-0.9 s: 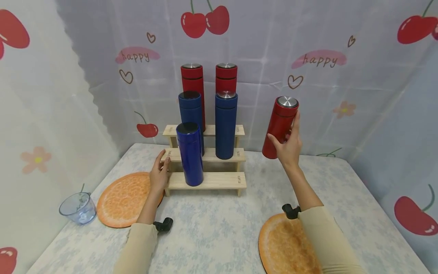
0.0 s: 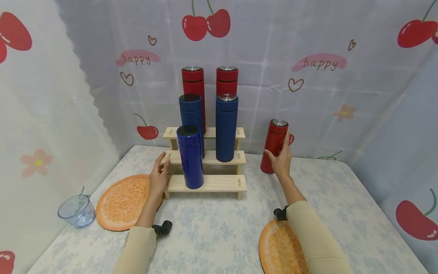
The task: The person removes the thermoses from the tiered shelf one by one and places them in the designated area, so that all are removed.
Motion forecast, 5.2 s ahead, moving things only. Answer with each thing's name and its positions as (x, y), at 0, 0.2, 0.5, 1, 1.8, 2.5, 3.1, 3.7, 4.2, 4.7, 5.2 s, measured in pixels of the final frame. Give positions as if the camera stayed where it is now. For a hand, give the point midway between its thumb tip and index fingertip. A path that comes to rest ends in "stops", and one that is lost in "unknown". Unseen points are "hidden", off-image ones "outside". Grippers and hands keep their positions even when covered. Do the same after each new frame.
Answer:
glossy blue thermos: (191, 157) (191, 157) (191, 157) (191, 157) (191, 157) (220, 154) (303, 135) (302, 146) (300, 150) stops
right hand: (278, 140) (278, 142) (279, 143) (260, 132) (196, 157) (226, 157) (307, 136) (306, 144) (303, 148) (306, 146) (290, 125)

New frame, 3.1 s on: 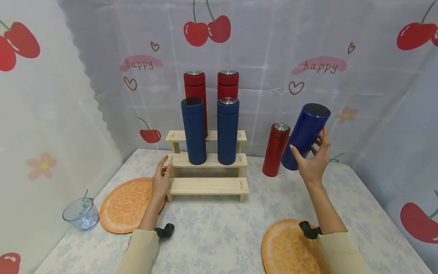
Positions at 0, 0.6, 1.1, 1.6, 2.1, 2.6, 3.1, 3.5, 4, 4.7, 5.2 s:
glossy blue thermos: (304, 137) (303, 149) (302, 152) stops
navy thermos with silver lid: (227, 132) (227, 132) (227, 132) (227, 132) (227, 132) (227, 132) (229, 134) (250, 136) (324, 135) (338, 146) (333, 154)
right hand: (308, 138) (307, 146) (305, 150) (308, 149) (291, 127) (235, 130) (232, 136) (253, 140) (322, 141) (341, 148) (335, 156)

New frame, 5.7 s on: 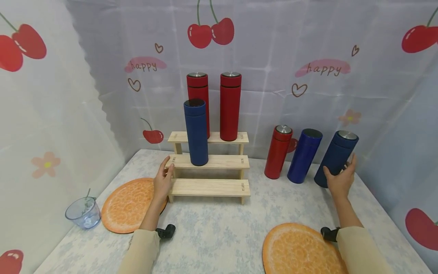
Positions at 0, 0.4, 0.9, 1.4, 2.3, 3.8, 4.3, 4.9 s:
navy thermos with black lid: (196, 132) (196, 132) (196, 132) (196, 132) (208, 139) (347, 173) (347, 178) (347, 178)
right hand: (342, 159) (349, 140) (255, 123) (205, 129) (212, 138) (354, 174) (356, 177) (349, 158)

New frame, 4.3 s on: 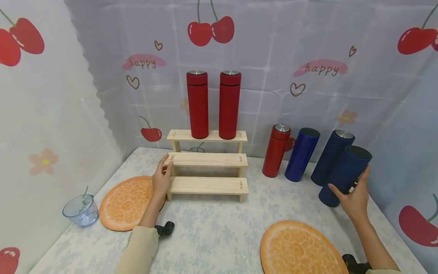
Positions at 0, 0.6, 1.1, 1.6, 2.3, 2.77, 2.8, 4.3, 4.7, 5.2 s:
red thermos with silver lid: (229, 105) (229, 105) (229, 105) (229, 105) (234, 109) (263, 128) (267, 130) (313, 170) stops
right hand: (352, 176) (345, 157) (266, 124) (236, 105) (236, 115) (266, 135) (270, 136) (318, 171) (317, 172) (322, 166)

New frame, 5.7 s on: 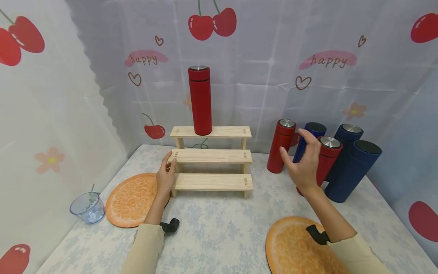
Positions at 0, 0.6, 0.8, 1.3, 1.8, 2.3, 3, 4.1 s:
red thermos with silver lid: (201, 100) (201, 100) (201, 100) (201, 100) (203, 102) (237, 113) (289, 149) (286, 164)
right hand: (293, 139) (225, 121) (218, 109) (205, 96) (207, 101) (241, 115) (295, 151) (291, 165)

